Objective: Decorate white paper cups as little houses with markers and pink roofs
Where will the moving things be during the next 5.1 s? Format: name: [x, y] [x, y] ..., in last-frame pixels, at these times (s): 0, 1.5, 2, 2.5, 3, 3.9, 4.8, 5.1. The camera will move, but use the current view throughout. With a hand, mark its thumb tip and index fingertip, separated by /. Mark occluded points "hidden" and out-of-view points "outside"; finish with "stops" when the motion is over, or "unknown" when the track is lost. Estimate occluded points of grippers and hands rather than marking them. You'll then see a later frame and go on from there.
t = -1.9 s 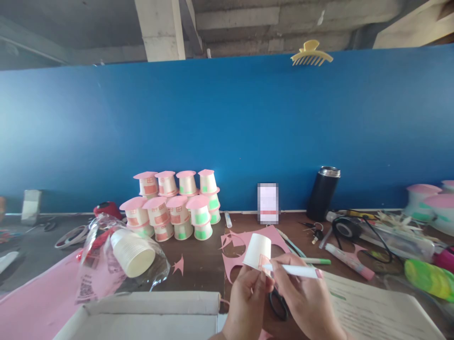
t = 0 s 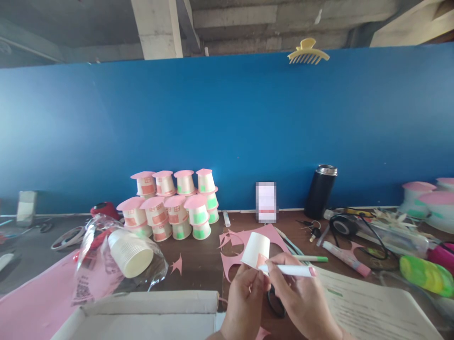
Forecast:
left hand: [263, 269]/[269, 290] [257, 263]/[265, 276] [259, 263]/[265, 277] [258, 263]/[266, 277] [255, 261]/[262, 270] [253, 261]/[257, 268] stops
right hand: [268, 264]/[269, 275] [269, 260]/[268, 265] [268, 263]/[267, 268] [269, 263]/[269, 270] [271, 260]/[271, 267] [269, 260]/[269, 268] [275, 256]/[272, 260] [274, 256]/[272, 260]

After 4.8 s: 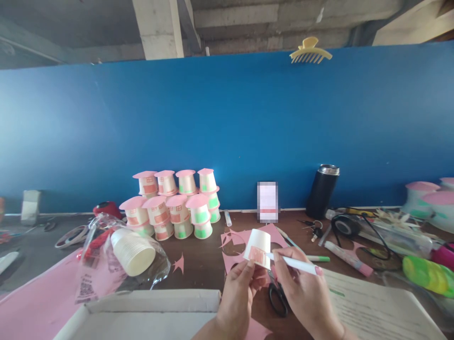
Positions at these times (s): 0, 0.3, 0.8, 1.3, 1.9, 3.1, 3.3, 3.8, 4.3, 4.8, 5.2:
left hand: [255, 259]/[260, 265] [256, 259]/[261, 265] [255, 260]/[259, 265] [254, 259]/[258, 264] [254, 259]/[259, 264] [255, 260]/[259, 265] [256, 260]/[261, 265] [261, 261]/[270, 270] [258, 261]/[265, 271] [260, 262]/[270, 269] [261, 262]/[270, 271]

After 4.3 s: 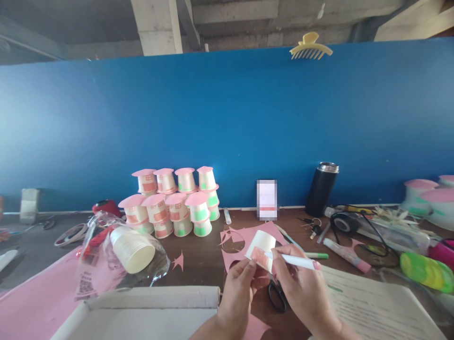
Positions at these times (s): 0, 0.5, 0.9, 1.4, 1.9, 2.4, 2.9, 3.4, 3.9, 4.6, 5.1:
white marker with pink end: [293, 260] [294, 260] [294, 260] [286, 267] [284, 265] [287, 262] [295, 260] [292, 259] stops
left hand: [257, 258]/[264, 268] [259, 259]/[269, 266] [260, 259]/[269, 267] [259, 259]/[264, 271] [262, 260]/[269, 269] [265, 265]/[268, 278] [253, 256]/[258, 261] [252, 257]/[257, 260] [252, 256]/[257, 258] [254, 256]/[258, 261] [255, 257]/[262, 263]
right hand: [275, 253]/[274, 258] [275, 252]/[275, 259] [274, 253]/[273, 258] [269, 260]/[270, 269] [267, 259]/[265, 263] [268, 257]/[268, 264] [276, 254]/[275, 257] [275, 252]/[274, 260] stops

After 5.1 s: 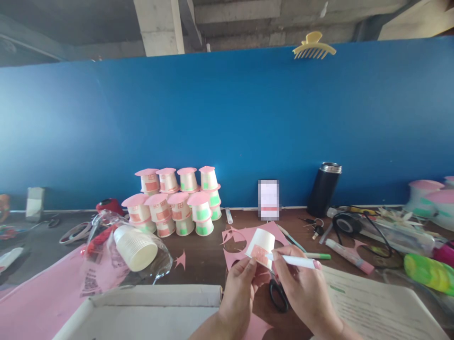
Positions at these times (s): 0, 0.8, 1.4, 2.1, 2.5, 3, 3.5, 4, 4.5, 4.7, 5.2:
white paper cup with pink door drawing: [260, 248] [261, 249] [263, 250] [260, 249] [253, 242] [249, 239] [251, 239] [254, 239] [273, 253] [269, 260] [250, 256]
white marker with pink end: [294, 261] [293, 260] [294, 260] [302, 260] [299, 265] [288, 258] [283, 268] [293, 253] [298, 244] [298, 248] [296, 257]
left hand: [257, 257]/[264, 262] [260, 258]/[267, 266] [261, 259]/[270, 270] [257, 256]/[263, 265] [251, 253]/[256, 258] [253, 250]/[258, 259] [253, 250]/[258, 257] [254, 252]/[258, 254] [263, 263]/[274, 264] [248, 253]/[273, 263] [239, 247]/[251, 249]
right hand: [276, 254]/[274, 261] [275, 253]/[273, 257] [275, 253]/[274, 256] [279, 251]/[277, 250] [282, 253]/[276, 243] [284, 258]/[280, 249] [291, 279]/[279, 264] [280, 246]/[278, 243] [287, 234]/[280, 235] unknown

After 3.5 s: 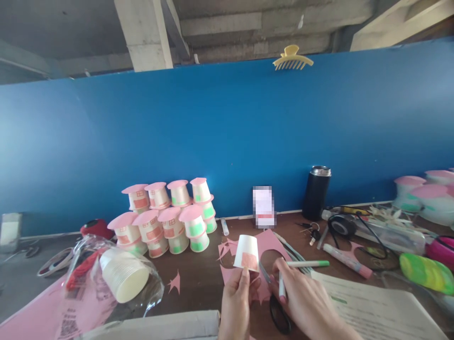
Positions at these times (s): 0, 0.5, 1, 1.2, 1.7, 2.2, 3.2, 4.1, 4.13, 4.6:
white paper cup with pink door drawing: [247, 253] [250, 253] [270, 267] [268, 275] [247, 271] [246, 271] [252, 276] stops
white marker with pink end: [282, 280] [291, 265] [295, 255] [295, 259] [293, 270] [294, 275] [296, 286] stops
left hand: [249, 266]/[256, 273] [251, 269]/[256, 270] [261, 280]/[273, 279] [244, 269]/[271, 278] [236, 262]/[249, 263] [235, 265]/[242, 263] [242, 269]/[244, 270] stops
right hand: [291, 292]/[278, 277] [277, 258]/[275, 254] [283, 246]/[276, 246] unknown

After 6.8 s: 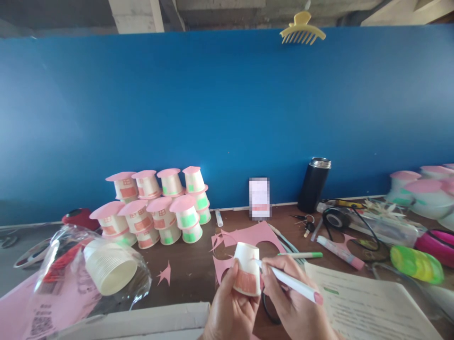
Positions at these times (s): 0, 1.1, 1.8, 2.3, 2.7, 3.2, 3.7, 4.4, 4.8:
white marker with pink end: [289, 280] [287, 283] [286, 283] [285, 283] [294, 280] [297, 282] [281, 258] [281, 262] [292, 285]
left hand: [237, 262]/[241, 260] [236, 261]/[242, 260] [236, 260]/[242, 260] [235, 260]/[242, 259] [234, 258]/[241, 260] [240, 263]/[242, 264] [238, 260]/[250, 261] [267, 287]/[259, 263] [257, 278]/[250, 271]
right hand: [267, 269]/[265, 272] [265, 273]/[263, 276] [264, 274]/[262, 275] [263, 275]/[262, 276] [270, 269]/[269, 266] [271, 268]/[270, 262] [267, 251]/[264, 241] [265, 253]/[264, 242] [270, 272]/[266, 263]

